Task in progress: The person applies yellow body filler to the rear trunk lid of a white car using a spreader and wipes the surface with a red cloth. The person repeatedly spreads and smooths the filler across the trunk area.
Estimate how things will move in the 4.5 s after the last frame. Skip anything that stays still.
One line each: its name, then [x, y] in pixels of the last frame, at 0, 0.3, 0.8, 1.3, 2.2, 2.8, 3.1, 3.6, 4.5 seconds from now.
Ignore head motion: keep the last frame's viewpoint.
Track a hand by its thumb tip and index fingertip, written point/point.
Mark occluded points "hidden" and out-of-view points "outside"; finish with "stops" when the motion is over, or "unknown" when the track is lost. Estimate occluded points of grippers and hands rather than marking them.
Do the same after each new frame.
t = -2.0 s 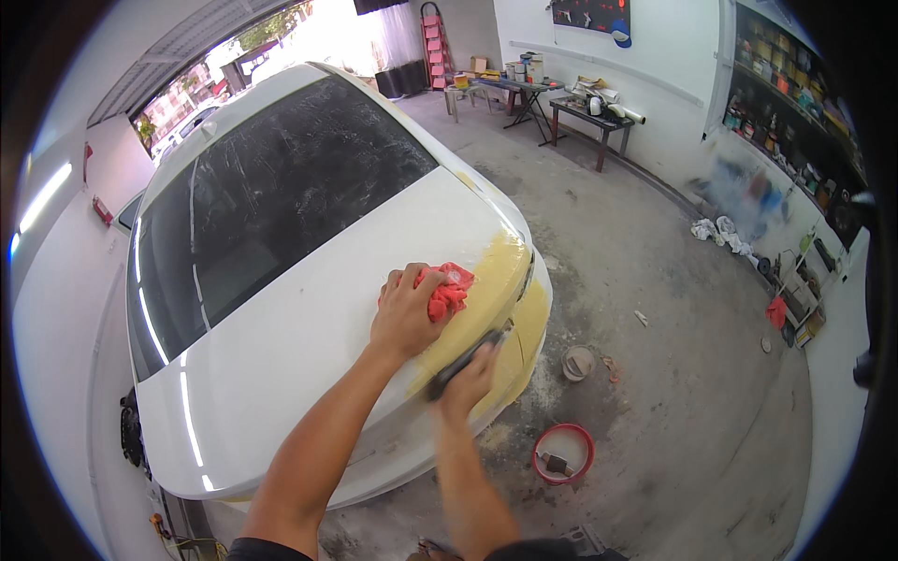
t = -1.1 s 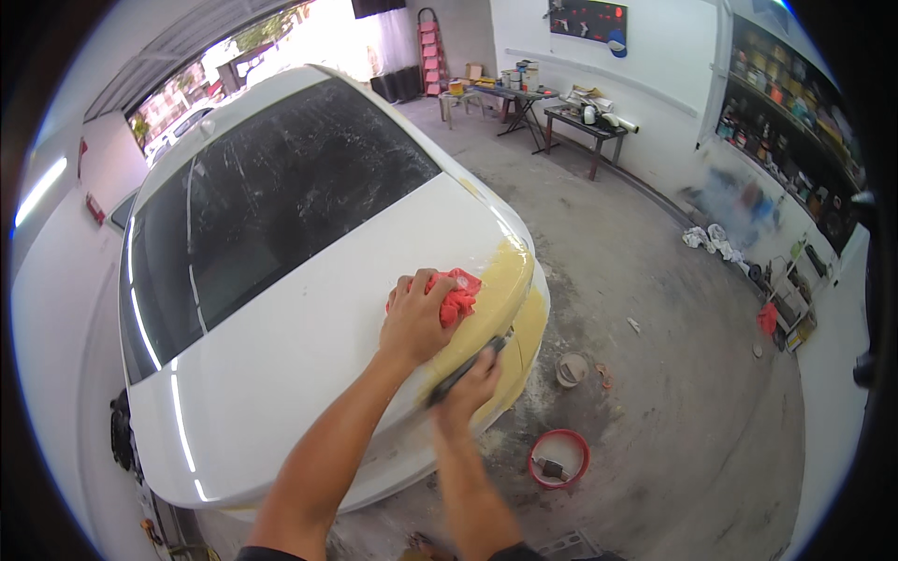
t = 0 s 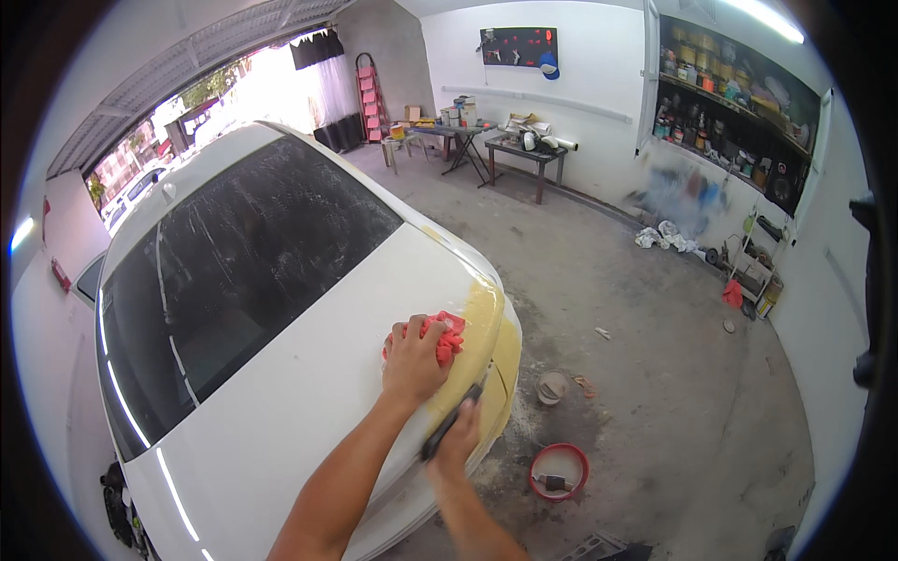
black sanding block: [449, 422] [492, 349] [439, 424] [466, 376] [483, 355] [451, 410] [435, 437] [468, 388] [431, 452]
right hand: [486, 375]/[482, 363] [498, 337]/[487, 336] [477, 373]/[476, 370] [484, 355]/[481, 351] [488, 354]/[482, 355] [478, 375]/[478, 375] [468, 393]/[475, 391] [480, 376]/[479, 380] [465, 405]/[469, 405]

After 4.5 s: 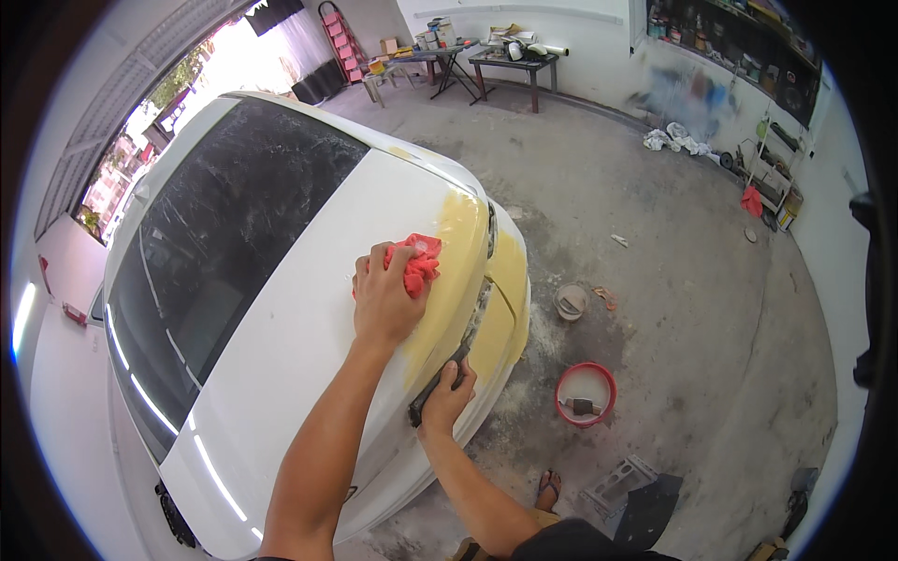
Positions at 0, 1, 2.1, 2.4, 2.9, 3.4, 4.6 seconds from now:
red cloth: [415, 264] [436, 302] [428, 298] [427, 296] [425, 295] [427, 287] [422, 286]
black sanding block: [434, 393] [435, 378] [442, 349] [443, 353] [434, 360] [474, 295] [479, 281]
left hand: [426, 282]/[414, 255] [443, 312]/[434, 295] [434, 307]/[429, 290] [433, 306]/[428, 291] [434, 306]/[427, 289] [440, 301]/[427, 282] [431, 301]/[421, 282]
right hand: [463, 336]/[471, 334] [461, 329]/[467, 328] [464, 300]/[469, 300] [464, 304]/[468, 304] [452, 315]/[467, 302] [476, 278]/[480, 267] [468, 291]/[479, 276]

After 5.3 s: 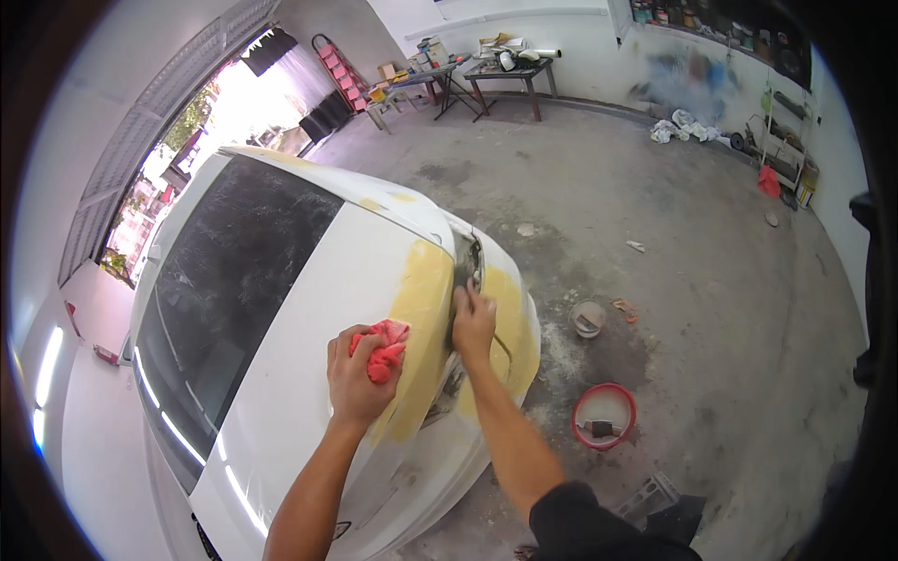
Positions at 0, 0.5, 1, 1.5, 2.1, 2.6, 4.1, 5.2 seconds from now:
red cloth: [384, 349] [384, 345] [385, 343] [356, 334] [351, 328] [354, 328] [370, 324] [374, 326]
black sanding block: [460, 309] [450, 345] [454, 317] [429, 324] [422, 331] [446, 244] [452, 243] [451, 256]
left hand: [397, 358]/[383, 345] [397, 352]/[381, 338] [397, 353]/[382, 338] [372, 343]/[354, 328] [367, 337]/[349, 325] [369, 337]/[351, 325] [386, 335]/[367, 320] [389, 339]/[371, 323]
right hand: [448, 316]/[461, 302] [447, 321]/[457, 307] [449, 304]/[467, 286] [423, 310]/[445, 287] [422, 303]/[439, 283] [438, 264]/[448, 251] [443, 264]/[454, 247] [431, 258]/[442, 239]

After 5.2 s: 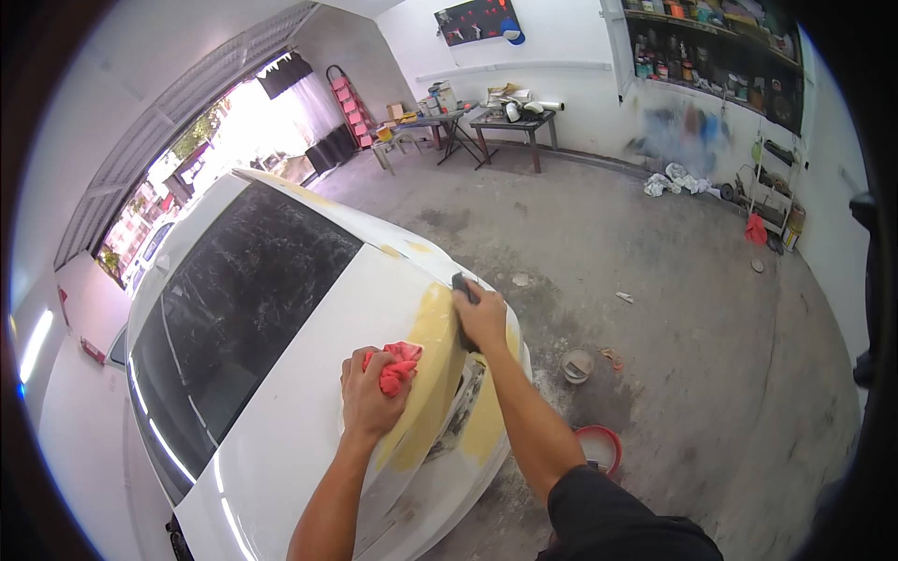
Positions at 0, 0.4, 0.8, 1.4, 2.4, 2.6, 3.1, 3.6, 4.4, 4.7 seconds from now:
red cloth: [396, 366] [394, 367] [394, 366] [391, 365] [398, 361] [384, 385] [380, 414] [442, 302] [266, 346] [314, 374]
black sanding block: [464, 309] [450, 357] [454, 347] [448, 380] [456, 399] [456, 395] [473, 447] [595, 494] [626, 488] [631, 490]
white car trunk lid: [323, 404] [323, 404] [323, 404] [323, 404] [323, 404] [328, 413] [335, 405] [314, 398] [251, 402] [272, 420]
left hand: [408, 378]/[393, 363] [406, 378]/[391, 362] [405, 377]/[391, 363] [403, 375]/[389, 360] [407, 373]/[394, 356] [396, 401]/[383, 381] [398, 437]/[383, 408] [439, 325]/[447, 320] [281, 358]/[278, 336] [330, 383]/[324, 360]
right hand: [447, 309]/[456, 292] [445, 322]/[459, 303] [442, 324]/[454, 302] [446, 348]/[461, 329] [449, 391]/[466, 373] [445, 400]/[460, 379] [469, 451]/[490, 423] [619, 482]/[609, 472] [649, 467]/[634, 465] [651, 469]/[638, 467]

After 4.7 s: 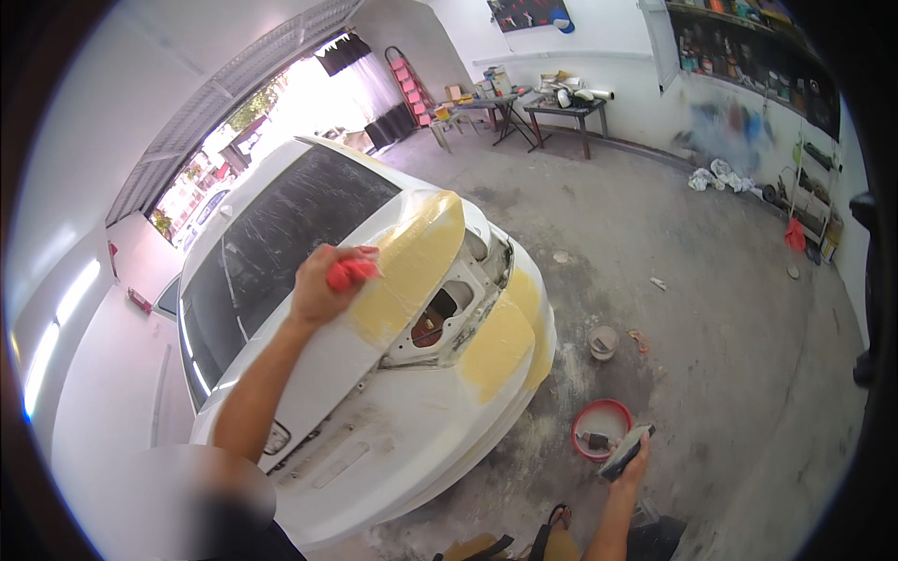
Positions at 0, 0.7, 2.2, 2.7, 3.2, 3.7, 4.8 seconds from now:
red cloth: [351, 269] [436, 277] [376, 340] [391, 318] [389, 321] [390, 321] [398, 321]
black sanding block: [626, 453] [608, 465] [461, 324] [491, 291] [437, 381] [460, 343] [446, 372]
white car trunk lid: [310, 320] [346, 342] [323, 345] [347, 323] stops
left hand: [362, 278]/[360, 259] [433, 286]/[435, 277] [384, 357]/[377, 335] [406, 333]/[396, 311] [399, 335]/[391, 313] [400, 333]/[392, 312] [408, 336]/[400, 313]
right hand: [647, 433]/[636, 431] [625, 443]/[619, 443] [467, 288]/[479, 288] [478, 292]/[486, 289] [444, 350]/[460, 336] [445, 352]/[465, 338] [469, 336]/[479, 340]

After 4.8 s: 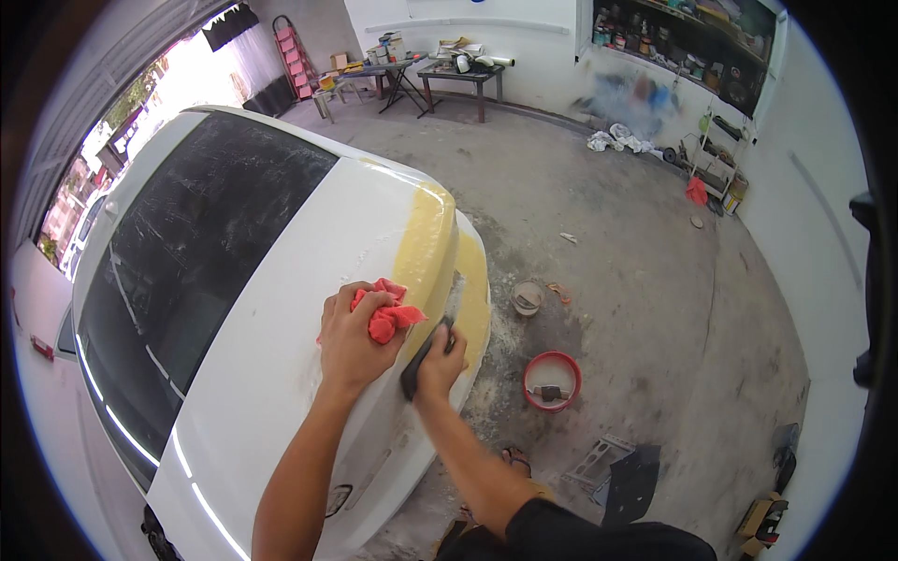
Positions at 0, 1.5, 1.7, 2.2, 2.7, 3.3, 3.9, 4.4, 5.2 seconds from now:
red cloth: [387, 311] [410, 276] [380, 317] [383, 316] [383, 306] [384, 308] [382, 309] [389, 306] [391, 302]
black sanding block: [425, 359] [456, 264] [446, 309] [441, 331] [455, 287] [445, 341] [454, 281] [458, 277] [456, 273]
left hand: [402, 328]/[390, 302] [422, 281]/[416, 269] [391, 322]/[384, 308] [394, 320]/[385, 307] [396, 315]/[386, 300] [397, 315]/[387, 302] [397, 315]/[387, 302] [405, 312]/[390, 302] [405, 310]/[390, 298]
right hand: [447, 314]/[452, 316] [450, 265]/[461, 266] [449, 279]/[460, 282] [443, 299]/[455, 301] [445, 290]/[453, 292] [435, 352]/[444, 341] [448, 284]/[458, 276] [453, 277]/[450, 278] [450, 293]/[451, 289]

